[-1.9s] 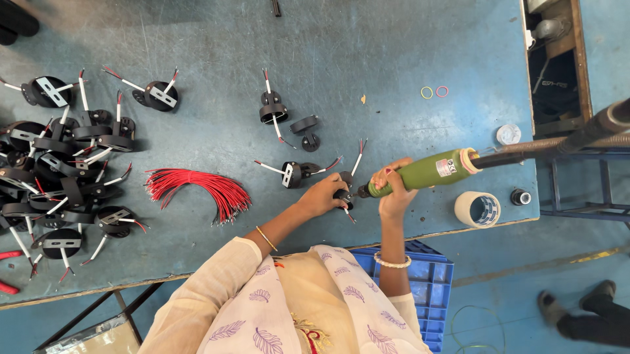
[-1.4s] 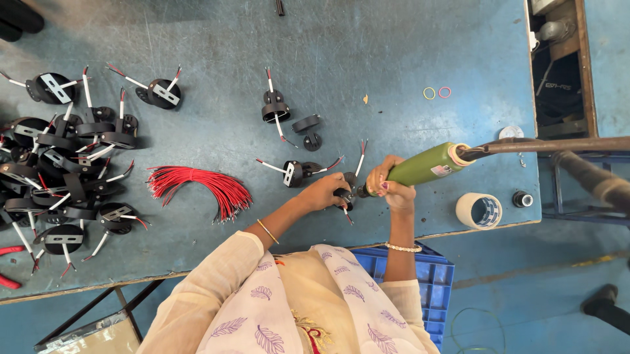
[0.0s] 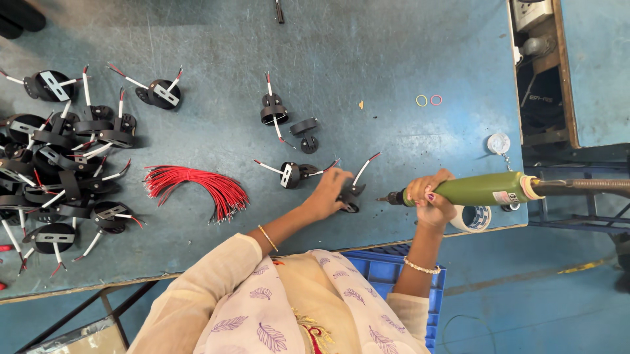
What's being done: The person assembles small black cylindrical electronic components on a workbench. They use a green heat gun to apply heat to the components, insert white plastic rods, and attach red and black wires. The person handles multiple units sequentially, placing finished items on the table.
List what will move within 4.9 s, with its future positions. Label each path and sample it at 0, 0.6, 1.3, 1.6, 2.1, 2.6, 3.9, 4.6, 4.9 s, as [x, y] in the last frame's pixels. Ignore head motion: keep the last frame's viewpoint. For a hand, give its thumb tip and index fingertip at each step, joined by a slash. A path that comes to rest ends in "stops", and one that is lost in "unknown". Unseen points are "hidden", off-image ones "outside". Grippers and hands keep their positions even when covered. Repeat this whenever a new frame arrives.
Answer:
green electric screwdriver: [465, 191] [432, 193] [430, 203] [423, 221] [421, 225] [481, 232] [466, 212] [398, 197] [395, 198]
black round fixture with sleeved wires: [349, 197] [357, 198] [355, 197] [353, 197] [352, 196] [271, 175] [145, 146] stops
black round fixture with sleeved wires: [293, 175] [293, 175] [293, 175] [293, 175] [293, 175] [293, 175] [303, 194] [311, 196] [304, 200]
left hand: [343, 210]/[351, 186] [347, 212]/[356, 203] [350, 212]/[359, 202] [348, 211]/[358, 201] [349, 211]/[355, 201] [284, 187]/[280, 171] [298, 206]/[302, 188] [308, 213]/[315, 195] [305, 209]/[308, 194]
right hand: [431, 195]/[432, 189] [395, 194]/[397, 191] [394, 199]/[398, 197] [387, 205]/[396, 204] [388, 207]/[394, 207] [443, 213]/[450, 214] [434, 194]/[439, 195] [363, 190]/[369, 188] [361, 191]/[365, 192]

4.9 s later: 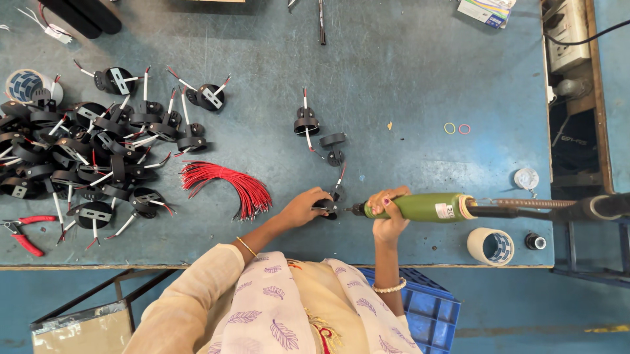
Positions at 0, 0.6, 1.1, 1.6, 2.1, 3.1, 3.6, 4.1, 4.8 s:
green electric screwdriver: [418, 207] [403, 190] [402, 183] [397, 179] [445, 194] [438, 199] [418, 223] stops
black round fixture with sleeved wires: [327, 206] [327, 205] [330, 204] [329, 202] [326, 201] [331, 212] [338, 206] stops
left hand: [327, 215]/[331, 201] [327, 214]/[330, 199] [331, 217]/[332, 202] [331, 218]/[331, 204] [324, 204]/[339, 187] [330, 225]/[336, 213] [336, 220]/[343, 211] stops
right hand: [386, 199]/[390, 200] [372, 188]/[376, 188] [370, 187]/[373, 186] [366, 184]/[369, 184] [409, 192]/[412, 191] [403, 197]/[405, 196] [384, 214]/[388, 213] stops

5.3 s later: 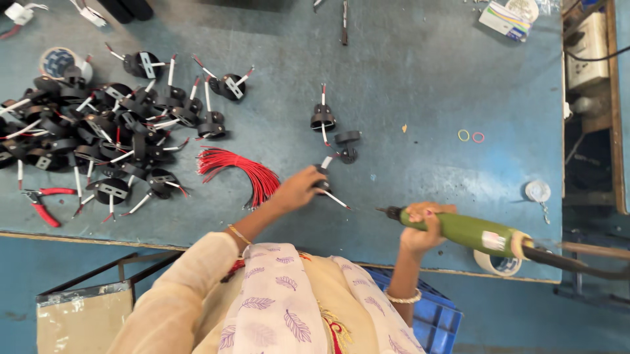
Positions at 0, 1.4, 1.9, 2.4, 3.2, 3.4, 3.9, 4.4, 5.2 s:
green electric screwdriver: [465, 230] [436, 204] [399, 185] [401, 188] [455, 198] [455, 201] [435, 193] [425, 193] [436, 190]
black round fixture with sleeved wires: [319, 180] [232, 133] stops
black round fixture with sleeved wires: [323, 118] [324, 184] [324, 184] [325, 186] [328, 196] [329, 194] stops
left hand: [321, 192]/[323, 180] [322, 195]/[325, 183] [322, 194]/[325, 182] [321, 195]/[326, 183] [330, 206]/[334, 190] [330, 202]/[336, 189] stops
right hand: [429, 212]/[434, 211] [400, 193]/[406, 192] [371, 179]/[374, 179] [372, 180]/[376, 182] [421, 185]/[426, 187] [422, 188]/[426, 190] [401, 182]/[406, 183] [392, 184]/[397, 184] [400, 180]/[404, 181]

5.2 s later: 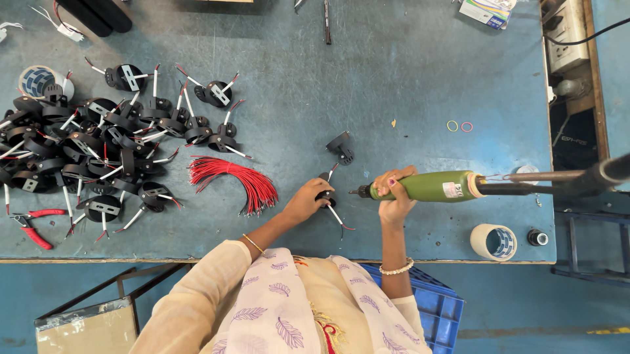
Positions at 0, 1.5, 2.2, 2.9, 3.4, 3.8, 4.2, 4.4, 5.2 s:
green electric screwdriver: [428, 187] [374, 156] [467, 196] [473, 213] [469, 232] [498, 237] [517, 226] hidden hidden
black round fixture with sleeved wires: [324, 193] [322, 194] [245, 134] [243, 119] stops
black round fixture without wires: [341, 148] [341, 148] [341, 148] [316, 157] [303, 177] [272, 202] [228, 218] [194, 218] [156, 229]
left hand: [328, 204]/[332, 191] [330, 206]/[328, 193] [264, 133]/[259, 119] [315, 172]/[316, 165] [303, 191]/[299, 184] [274, 221]/[269, 215] [234, 239]/[227, 231] [182, 237]/[181, 231] [137, 212]/[144, 202]
right hand: [392, 180]/[396, 180] [350, 164]/[355, 164] [434, 182]/[439, 184] [443, 195]/[449, 197] [447, 205]/[452, 209] [470, 206]/[473, 204] [282, 234]/[287, 207] [199, 234]/[204, 210] [121, 187]/[137, 206]

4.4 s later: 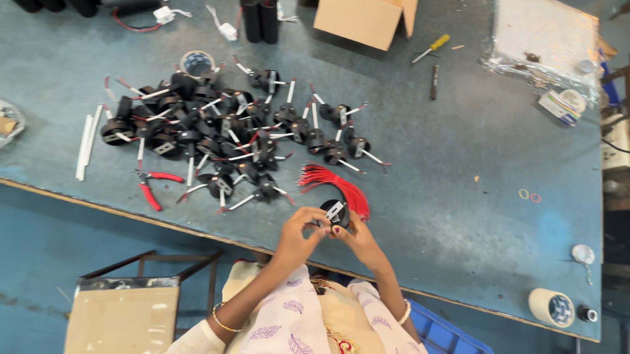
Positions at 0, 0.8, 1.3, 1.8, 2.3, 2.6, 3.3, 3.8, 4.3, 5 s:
black round fixture without wires: [335, 214] [281, 214] [247, 184] [191, 201] [101, 163] [55, 152] [75, 156] [82, 178] [70, 201] [42, 179]
white plastic rod: [93, 135] [93, 135] [93, 135] [93, 135] [93, 135] [93, 135] [93, 135] [93, 135] [93, 135] [105, 117]
left hand: [324, 228]/[324, 222] [272, 195]/[270, 188] [245, 179]/[244, 174] [172, 187]/[186, 194] [82, 153]/[98, 160] [38, 144]/[55, 151] [57, 151]/[68, 156] [63, 179]/[80, 180] [60, 196]/[71, 195] [36, 173]/[56, 169]
right hand: [334, 230]/[333, 210] [269, 170]/[272, 190] [265, 200]/[266, 187] [218, 208]/[225, 201] [127, 170]/[135, 166] [85, 152]/[86, 148] [103, 158]/[107, 156] [99, 182]/[105, 176] [91, 135]/[98, 139] [98, 125]/[106, 130]

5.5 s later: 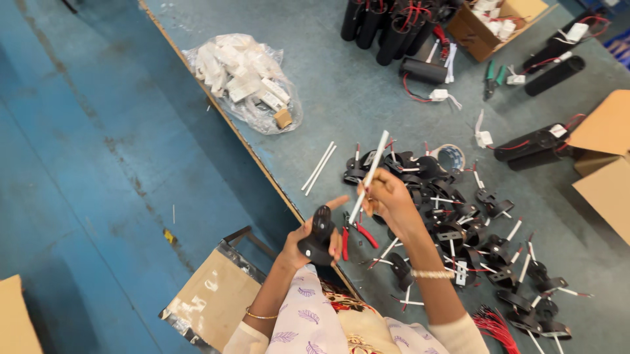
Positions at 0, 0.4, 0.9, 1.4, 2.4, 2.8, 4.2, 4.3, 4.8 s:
black round fixture without wires: [319, 239] [351, 264] [366, 274] [380, 275] [388, 263] [387, 264] [380, 249] stops
white plastic rod: [369, 176] [414, 212] [443, 240] [434, 230] [419, 214] [413, 214] [397, 210] [392, 208] [385, 207]
left hand: [304, 225]/[347, 200] [345, 255]/[390, 222] [369, 266]/[407, 234] [386, 255]/[416, 241] [392, 229]/[407, 251] [391, 234]/[407, 247] [376, 226]/[379, 221] [373, 224]/[377, 218] [371, 223]/[372, 217]
right hand: [368, 184]/[363, 182] [406, 224]/[398, 213] [424, 248]/[419, 243] [410, 249]/[406, 247] [411, 222]/[407, 224] [401, 231]/[399, 231] [391, 265]/[390, 261] stops

